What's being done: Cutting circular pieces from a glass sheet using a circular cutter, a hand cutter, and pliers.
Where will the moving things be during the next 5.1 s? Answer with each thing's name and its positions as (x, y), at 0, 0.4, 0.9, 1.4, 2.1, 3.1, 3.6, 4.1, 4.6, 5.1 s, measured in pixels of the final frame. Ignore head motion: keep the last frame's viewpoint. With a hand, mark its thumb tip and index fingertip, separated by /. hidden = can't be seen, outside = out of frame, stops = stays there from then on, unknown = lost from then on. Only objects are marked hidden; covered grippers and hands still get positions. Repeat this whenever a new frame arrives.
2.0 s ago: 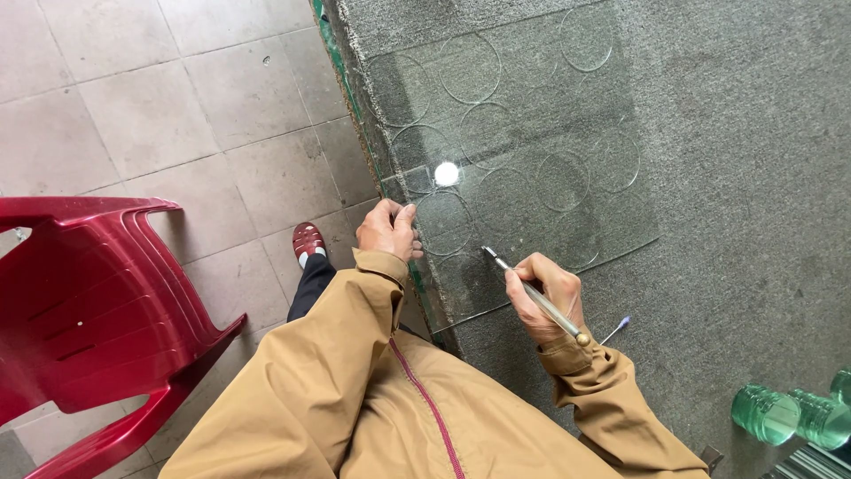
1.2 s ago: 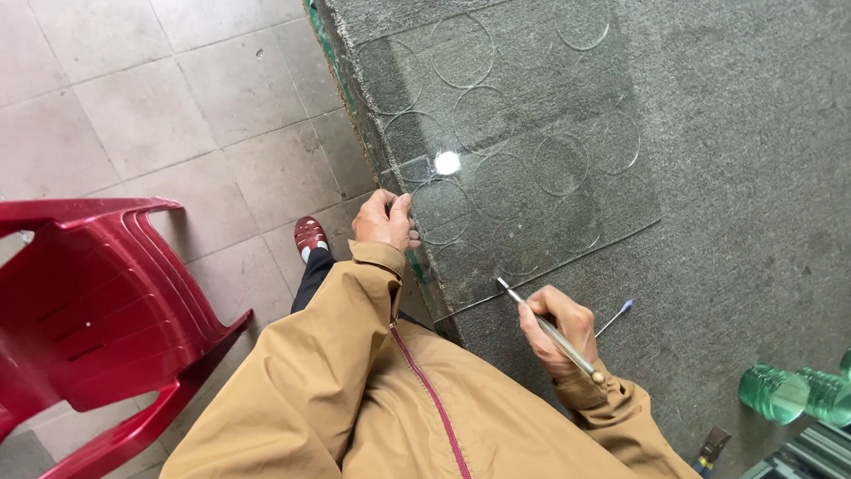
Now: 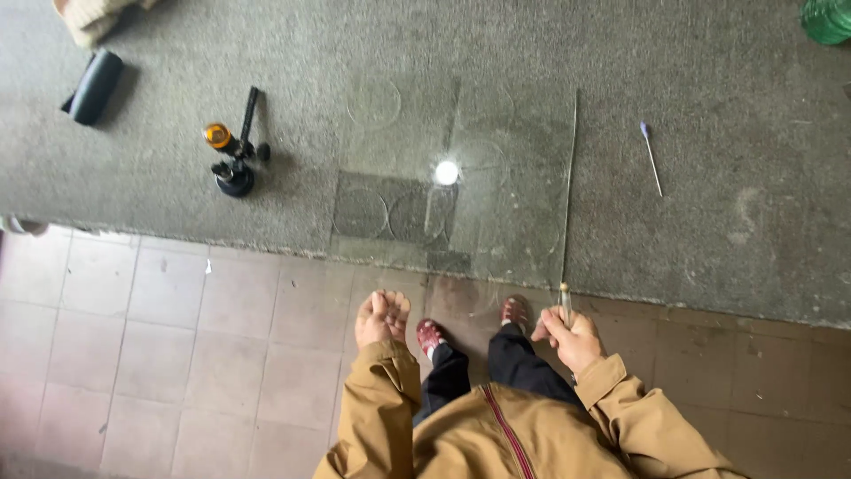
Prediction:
large glass sheet scored with circles: (455, 193) (547, 181) stops
hand glass cutter with brass end: (565, 309) (583, 346) (832, 310) (818, 151) outside (834, 281) (818, 271) (779, 266) (827, 243) (755, 234)
narrow glass strip scored with circles: hidden (454, 319) (684, 279) (722, 241) (724, 206) (721, 203) (726, 211) (732, 209) (732, 214) (763, 199)
left hand: (375, 292)/(380, 294) (379, 325)/(384, 325) (561, 309)/(566, 300) (638, 338)/(639, 337) (693, 300)/(690, 304) (677, 293)/(673, 297) (690, 300)/(687, 305) (691, 297)/(690, 298) (691, 303)/(688, 302) (706, 317)/(699, 315)
right hand: (539, 313)/(536, 323) (560, 350)/(555, 364) (797, 291)/(782, 310) (787, 168)/(802, 189) (831, 288)/(820, 276) (798, 286)/(817, 285) (785, 279)/(800, 280) (744, 277)/(757, 272) (808, 246)/(769, 244) (765, 229)/(722, 216)

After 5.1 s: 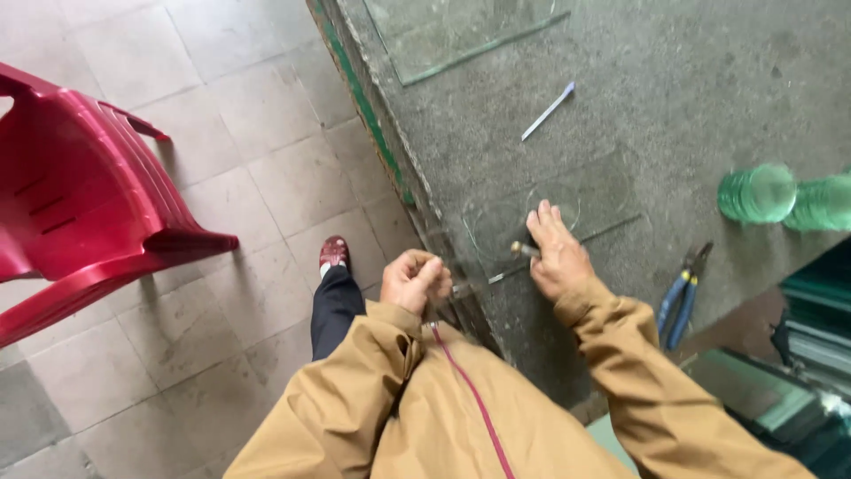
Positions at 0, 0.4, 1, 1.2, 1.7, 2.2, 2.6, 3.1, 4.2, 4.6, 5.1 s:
hand glass cutter with brass end: (535, 253) (638, 343) (618, 424) (606, 404) (593, 399) (644, 453) (631, 451) (655, 472) (716, 476) (688, 464) (714, 460)
small glass piece with round cut: (441, 263) (508, 272) (567, 312) (567, 312) (563, 315) (549, 314) (596, 366) (613, 392) (642, 385) (637, 386) (652, 381)
left hand: (439, 261)/(438, 262) (494, 282)/(493, 274) (524, 341)/(502, 350) (503, 321)/(493, 315) (545, 322)/(558, 281) (530, 309)/(529, 296) (589, 359)/(582, 347) (610, 383)/(603, 370) (630, 385)/(634, 362) (634, 378)/(627, 374) (643, 375)/(640, 370)
right hand: (543, 258)/(533, 215) (609, 324)/(594, 318) (599, 388)/(600, 392) (592, 369)/(591, 374) (581, 363)/(585, 375) (629, 427)/(607, 448) (623, 450)/(612, 453) (644, 467)/(635, 472) outside/(688, 478) (674, 470)/(666, 469) (698, 467)/(685, 461)

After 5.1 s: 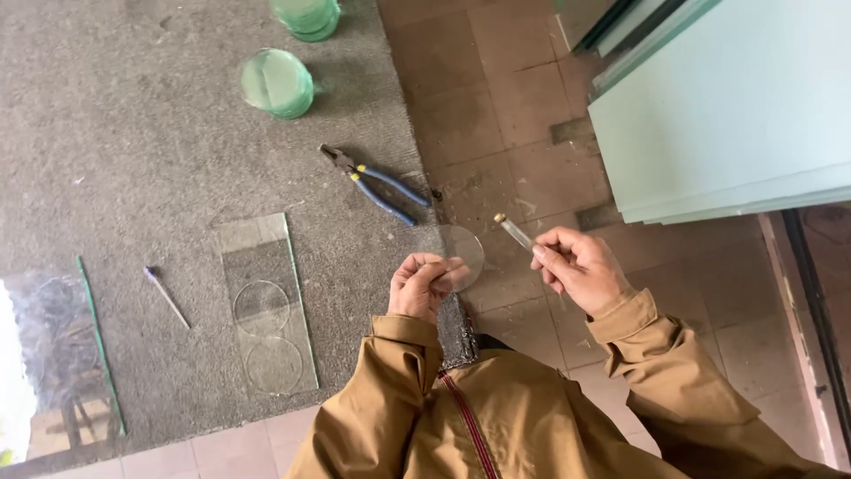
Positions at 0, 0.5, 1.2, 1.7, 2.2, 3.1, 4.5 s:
hand glass cutter with brass end: (524, 239) (369, 262) (351, 253) stops
blue-handled pliers: (372, 182) (372, 182) (409, 180) (527, 315) (510, 314) (506, 311) (541, 320)
small glass piece with round cut: (448, 258) (341, 325) (395, 317) (441, 285) (441, 282) (437, 280) (434, 269)
left hand: (445, 259)/(440, 260) (350, 327)/(346, 333) (398, 321)/(390, 320) (442, 293)/(421, 307) (441, 293)/(409, 309) (440, 291)/(405, 305) (431, 266)/(416, 265)
right hand: (535, 247)/(530, 253) (387, 269)/(367, 258) (434, 206)/(444, 193) (545, 341)/(541, 339) (539, 334)/(531, 335) (537, 329)/(529, 332) (560, 349)/(545, 343)

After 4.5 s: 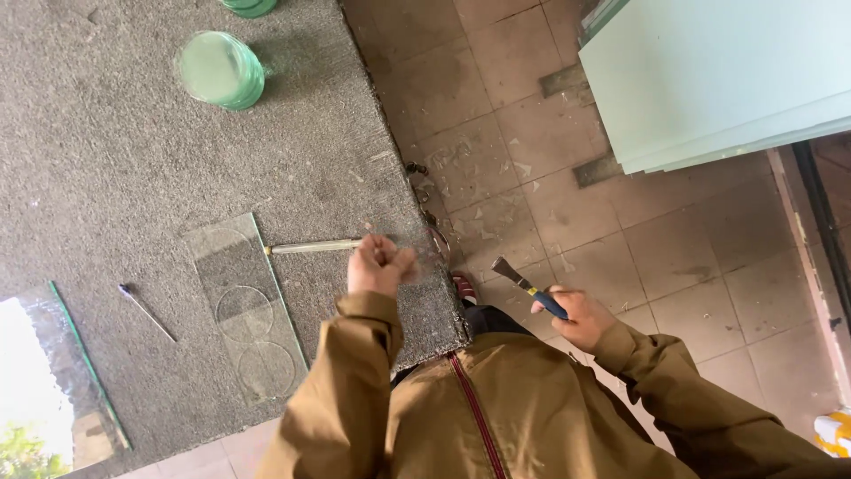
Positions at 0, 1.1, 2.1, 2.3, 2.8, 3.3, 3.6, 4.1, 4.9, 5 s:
blue-handled pliers: (533, 291) (498, 288) (499, 284) (500, 283) (501, 283) (500, 285) (500, 285) (522, 272) (393, 160) (356, 148)
small glass piece with round cut: (412, 253) (420, 261) (425, 258) (426, 258) (428, 258) (427, 259) (427, 258) (425, 257) (302, 185) (302, 185)
left hand: (411, 249)/(396, 249) (421, 263)/(384, 276) (427, 261)/(396, 276) (428, 262)/(397, 276) (430, 262)/(399, 277) (428, 262)/(399, 277) (430, 262)/(398, 277) (433, 270)/(390, 252) (289, 222)/(256, 222) (296, 314)/(264, 319)
right hand: (556, 318)/(540, 313) (526, 305)/(513, 306) (529, 301)/(518, 303) (531, 301)/(523, 303) (523, 296)/(526, 298) (524, 299)/(524, 304) (523, 293)/(522, 301) (543, 296)/(535, 288) (411, 189)/(420, 172) (377, 170)/(378, 154)

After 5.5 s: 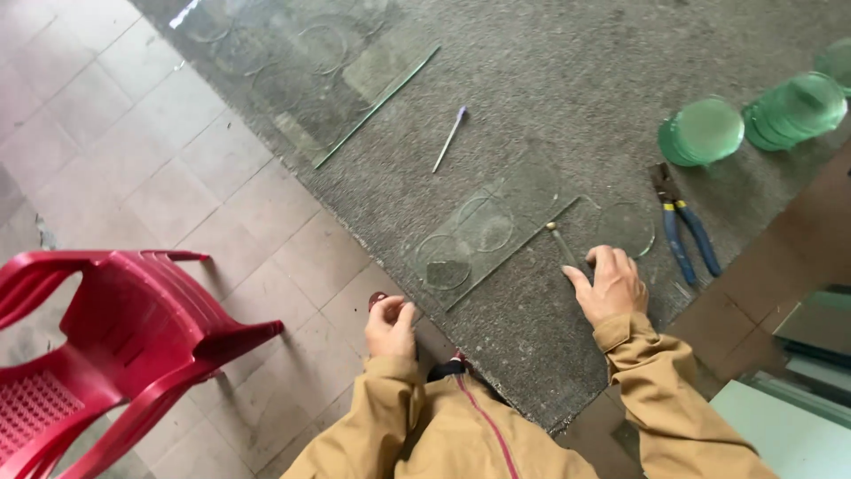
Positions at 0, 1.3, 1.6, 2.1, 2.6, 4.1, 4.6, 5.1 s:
hand glass cutter with brass end: (569, 253) (480, 265) (482, 271) (451, 299) (449, 297) (417, 285) (457, 282) (522, 301)
narrow glass strip scored with circles: (492, 229) (460, 245) (458, 245) (457, 247) (456, 247) (450, 251) (458, 247) (458, 247)
left hand: (408, 304)/(398, 298) (412, 281)/(409, 287) (413, 282)/(412, 288) (413, 286)/(412, 290) (412, 286)/(411, 292) (410, 288)/(412, 290) (400, 296)/(403, 297) (428, 321)/(432, 321)
right hand: (567, 271)/(591, 262) (467, 267)/(468, 258) (461, 263)/(464, 266) (444, 289)/(439, 284) (440, 286)/(449, 291) (415, 272)/(424, 278) (483, 280)/(460, 236) (514, 296)/(494, 275)

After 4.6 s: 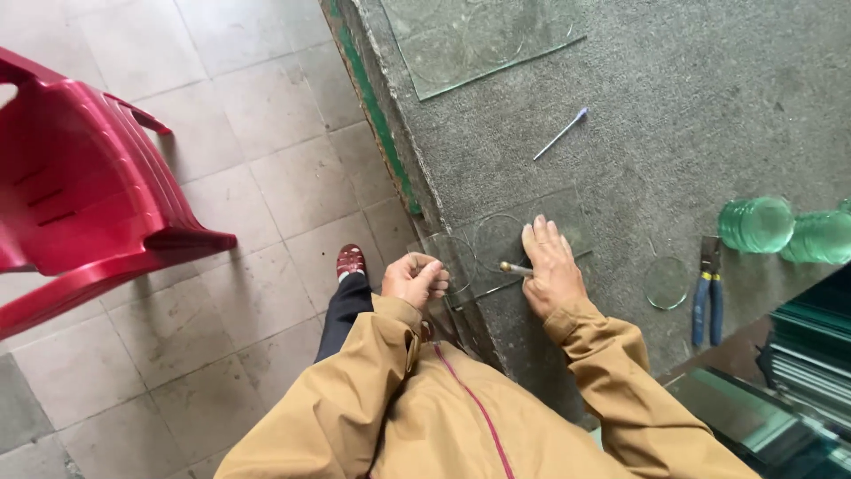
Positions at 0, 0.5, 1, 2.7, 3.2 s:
hand glass cutter with brass end: (521, 270) (595, 311) (668, 476) hidden (677, 473)
small glass piece with round cut: (443, 269) (458, 288) (589, 366) hidden (622, 380)
left hand: (435, 260)/(435, 262) (471, 297)/(470, 297) (582, 366)/(577, 343) (692, 462)/(692, 466) (631, 363)/(630, 364)
right hand: (533, 275)/(526, 225) (575, 303)/(563, 276) (649, 462)/(637, 456) outside outside

